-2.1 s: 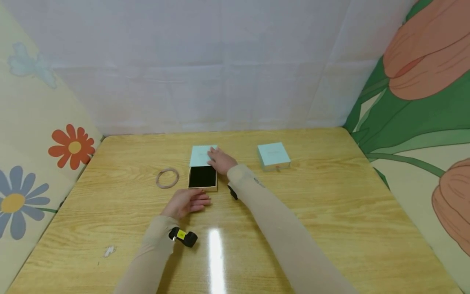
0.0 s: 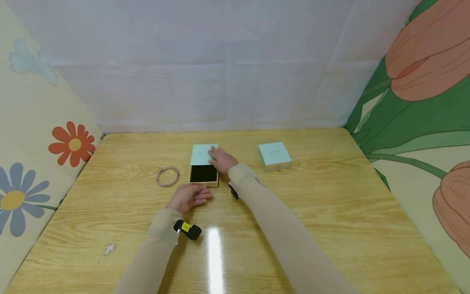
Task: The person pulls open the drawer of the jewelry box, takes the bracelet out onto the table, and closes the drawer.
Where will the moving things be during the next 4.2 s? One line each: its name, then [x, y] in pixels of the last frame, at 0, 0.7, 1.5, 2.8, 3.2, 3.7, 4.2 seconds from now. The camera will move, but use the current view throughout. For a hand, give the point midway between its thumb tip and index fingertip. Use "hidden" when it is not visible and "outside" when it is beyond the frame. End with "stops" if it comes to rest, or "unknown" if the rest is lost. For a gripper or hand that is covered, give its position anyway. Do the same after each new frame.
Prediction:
left hand: [207, 188] [207, 187] [208, 183] [207, 181] stops

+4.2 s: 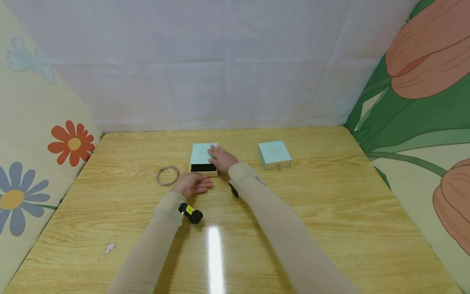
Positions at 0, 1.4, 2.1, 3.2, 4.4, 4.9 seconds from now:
left hand: [207, 177] [207, 175] [208, 173] [207, 170] [209, 169] [217, 170]

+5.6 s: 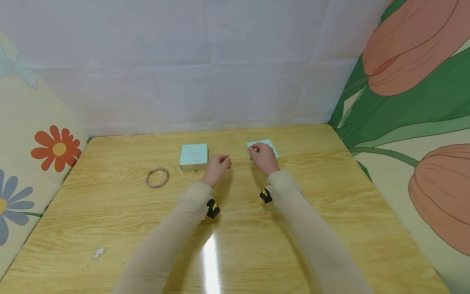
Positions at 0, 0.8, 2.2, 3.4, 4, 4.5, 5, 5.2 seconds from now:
left hand: [231, 158] [247, 153] [256, 151] [254, 150] [260, 151] stops
right hand: [251, 147] [272, 161] [263, 168] [262, 170] [262, 169] [263, 172] stops

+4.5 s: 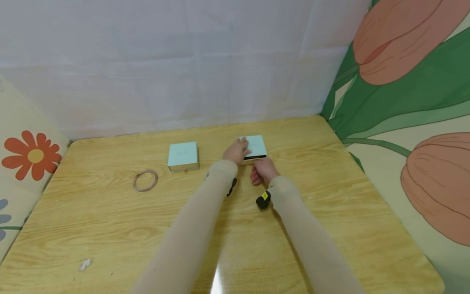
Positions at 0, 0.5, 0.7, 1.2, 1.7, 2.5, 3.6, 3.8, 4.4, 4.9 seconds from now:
right hand: [255, 169] [256, 170] [256, 171] [256, 171] [256, 173] [256, 175] [256, 178] stops

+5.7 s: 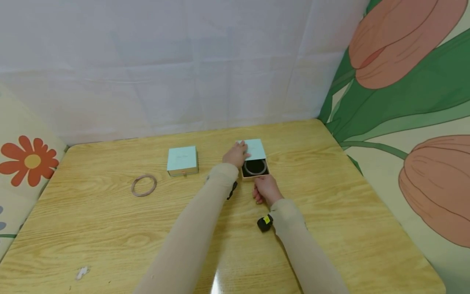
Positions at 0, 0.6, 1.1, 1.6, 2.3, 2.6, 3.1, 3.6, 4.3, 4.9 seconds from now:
right hand: [257, 187] [257, 188] [258, 190] [258, 191] [259, 175] [254, 168] [250, 180] [250, 180] [256, 179] [260, 177]

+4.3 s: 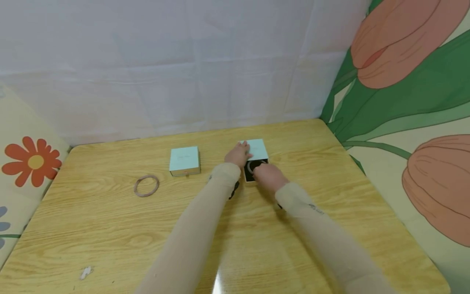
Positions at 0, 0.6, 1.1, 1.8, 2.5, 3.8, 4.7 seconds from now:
pinkish bangle bracelet: [257, 167] [257, 167] [260, 165] [266, 166] [272, 163] [283, 159] [285, 161]
right hand: [258, 179] [262, 177] [263, 165] [274, 160] [282, 157] [295, 154] [295, 155]

